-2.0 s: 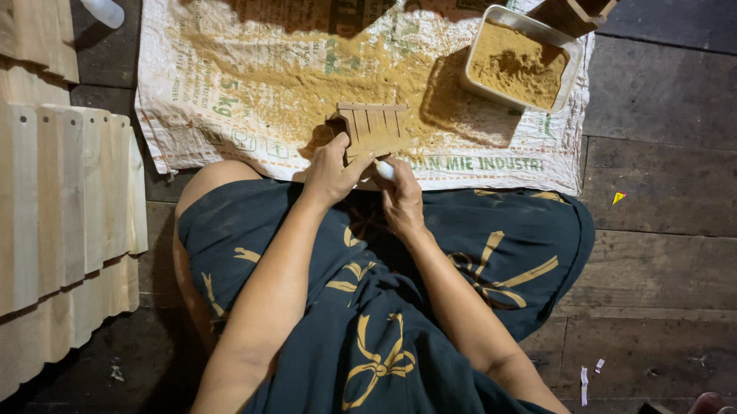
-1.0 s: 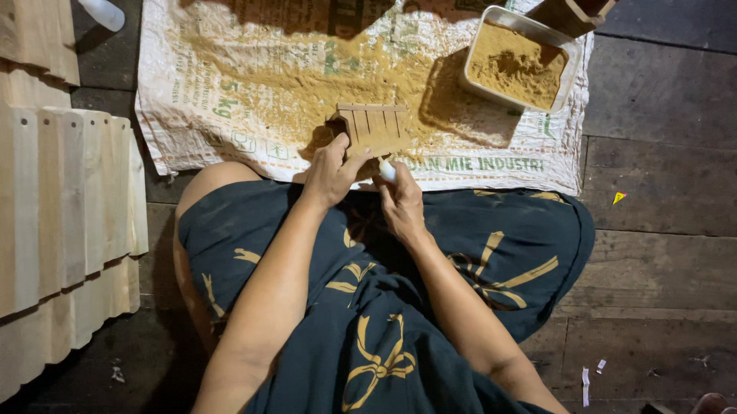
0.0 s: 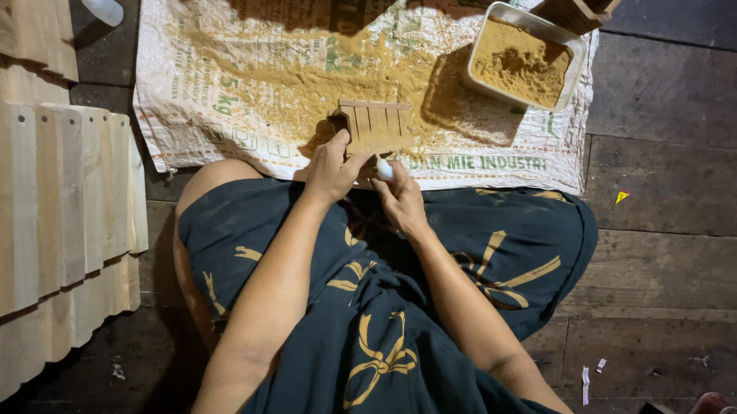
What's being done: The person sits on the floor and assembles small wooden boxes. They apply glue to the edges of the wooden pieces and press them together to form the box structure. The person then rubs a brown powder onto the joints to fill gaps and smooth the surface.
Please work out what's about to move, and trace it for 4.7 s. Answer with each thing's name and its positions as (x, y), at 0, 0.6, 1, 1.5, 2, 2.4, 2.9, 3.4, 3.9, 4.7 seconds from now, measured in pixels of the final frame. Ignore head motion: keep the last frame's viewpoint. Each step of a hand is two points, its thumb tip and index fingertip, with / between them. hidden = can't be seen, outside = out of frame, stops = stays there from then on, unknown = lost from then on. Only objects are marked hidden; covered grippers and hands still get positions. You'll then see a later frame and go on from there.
small white glue bottle: (383, 169) (385, 168) (385, 168) (425, 168) (398, 132) (405, 124) (411, 173) (391, 178) (385, 180) (385, 181)
left hand: (369, 147)/(352, 154) (375, 146)/(354, 153) (378, 151)/(351, 152) (376, 158)/(357, 150) (355, 166)/(354, 155) (362, 167)/(357, 159) (376, 171)/(360, 160) (370, 168)/(357, 161) stops
right hand: (374, 181)/(378, 167) (374, 177)/(381, 168) (374, 177)/(382, 169) (411, 166)/(416, 161) (369, 146)/(394, 131) (374, 131)/(409, 115) (399, 184)/(416, 168) (389, 181)/(397, 171) (386, 180)/(389, 172) (391, 181)/(387, 174)

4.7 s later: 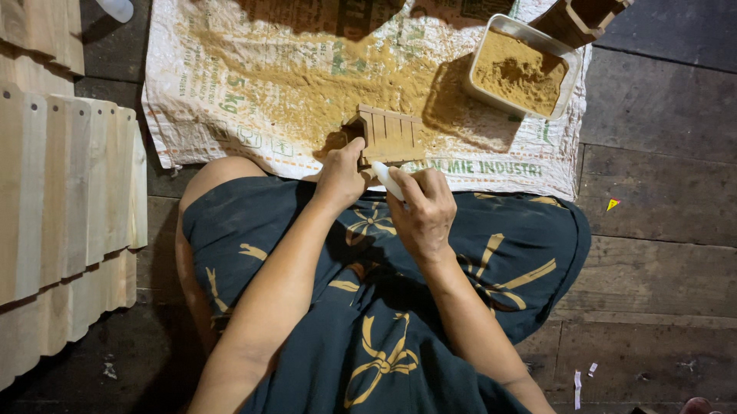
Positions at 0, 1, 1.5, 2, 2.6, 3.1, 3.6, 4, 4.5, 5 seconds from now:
small slotted wooden box: (389, 137) (387, 137) (386, 138) (385, 139) (388, 140) (384, 142) (363, 113) (321, 92) (322, 99) (319, 102)
small white glue bottle: (389, 181) (411, 180) (421, 178) (429, 177) (448, 177) (436, 174) (502, 137) (489, 141) (485, 148) (486, 155)
left hand: (372, 171)/(366, 161) (384, 168)/(366, 162) (385, 170)/(365, 162) (386, 171)/(367, 162) (381, 171)/(362, 165) (378, 171)/(361, 163) (354, 142)/(344, 146) (335, 131)/(314, 108) (314, 112)/(305, 129) (310, 116)/(302, 130)
right hand: (395, 181)/(392, 173) (417, 179)/(416, 173) (423, 179)/(426, 172) (432, 181)/(433, 175) (446, 180)/(452, 173) (433, 177)/(443, 168) (490, 141)/(504, 139) (481, 146)/(491, 144) (473, 150)/(485, 142) (496, 161)/(518, 137)

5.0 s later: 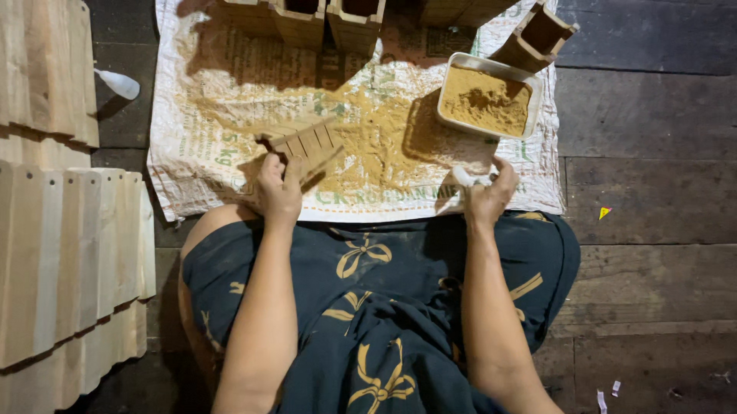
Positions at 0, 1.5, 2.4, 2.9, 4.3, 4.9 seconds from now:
small slotted wooden box: (304, 146) (346, 166) stops
small white glue bottle: (468, 177) hidden (447, 185) stops
left hand: (296, 160)/(291, 173) (339, 180)/(325, 179) stops
right hand: (479, 182)/(495, 157) (389, 153)/(391, 149) (369, 156)/(375, 147) (376, 149)/(383, 126) (370, 157)/(375, 153) (371, 146)/(379, 139)

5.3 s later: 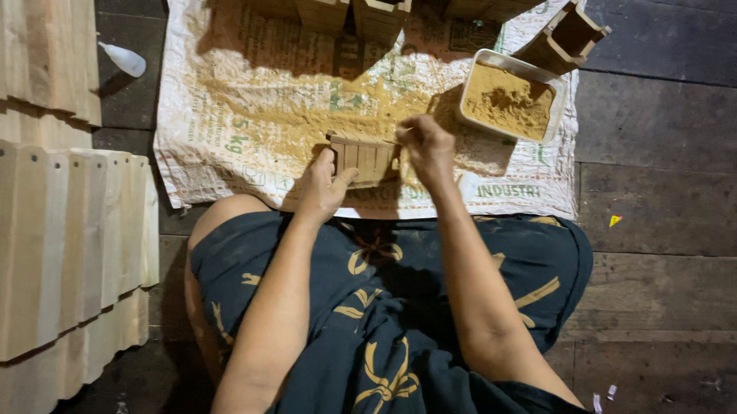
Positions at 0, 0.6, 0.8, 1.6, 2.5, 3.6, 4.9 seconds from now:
small slotted wooden box: (363, 160) (367, 162) (371, 165) stops
left hand: (355, 172)/(337, 173) (354, 173)/(341, 174) (358, 172)/(347, 173) (366, 175)/(350, 179) (365, 175)/(354, 175) stops
right hand: (395, 133)/(400, 126) (491, 121)/(491, 116) (485, 110)/(489, 112) (384, 160)/(401, 148) (381, 155)/(394, 140) (409, 143)/(409, 139) (435, 102)/(434, 106)

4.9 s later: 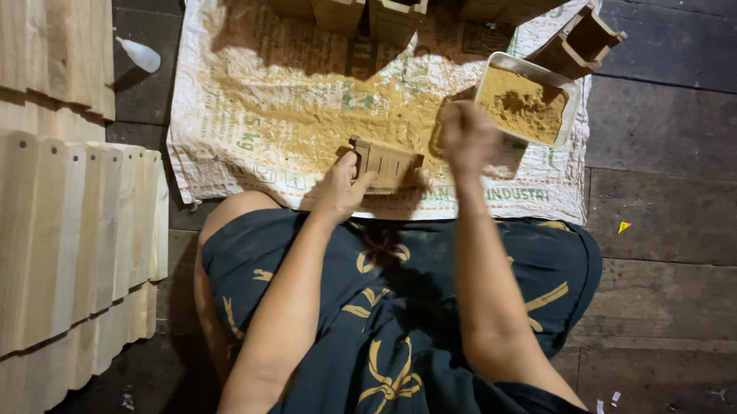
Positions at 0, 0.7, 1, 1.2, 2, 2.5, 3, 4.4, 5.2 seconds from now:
left hand: (373, 171)/(364, 171) (372, 174)/(360, 173) (376, 172)/(365, 169) (369, 173)/(364, 170) (375, 175)/(363, 173) (366, 172)/(360, 174) (367, 166)/(369, 162) (374, 169)/(377, 160) (368, 169)/(360, 175)
right hand: (447, 103)/(445, 107) (458, 111)/(462, 113) (377, 148)/(381, 146) (373, 140)/(378, 138) (484, 102)/(483, 104) (504, 123)/(506, 121) (368, 147)/(374, 147) (355, 178)/(354, 151) (497, 122)/(498, 114)

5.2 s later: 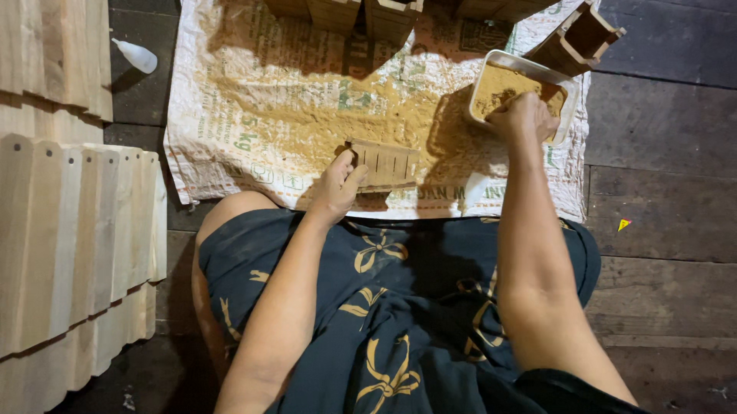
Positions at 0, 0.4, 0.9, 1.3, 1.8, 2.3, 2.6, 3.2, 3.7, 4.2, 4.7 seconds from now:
left hand: (365, 167)/(358, 173) (364, 168)/(362, 172) (361, 167)/(359, 172) (361, 173)/(369, 157) (362, 168)/(364, 167) (367, 166)/(358, 173) (365, 167)/(357, 175) (364, 169)/(358, 174) (364, 168)/(357, 173) (363, 169)/(358, 174) (364, 171)/(361, 164)
right hand: (495, 118)/(496, 110) (379, 143)/(382, 144) (366, 165)/(368, 145) (362, 167)/(357, 147) (367, 173)/(365, 152) (374, 172)/(376, 149) (377, 167)/(377, 149) (500, 122)/(504, 117) (459, 127)/(461, 127) (414, 150)/(422, 140) (405, 149)/(412, 140)

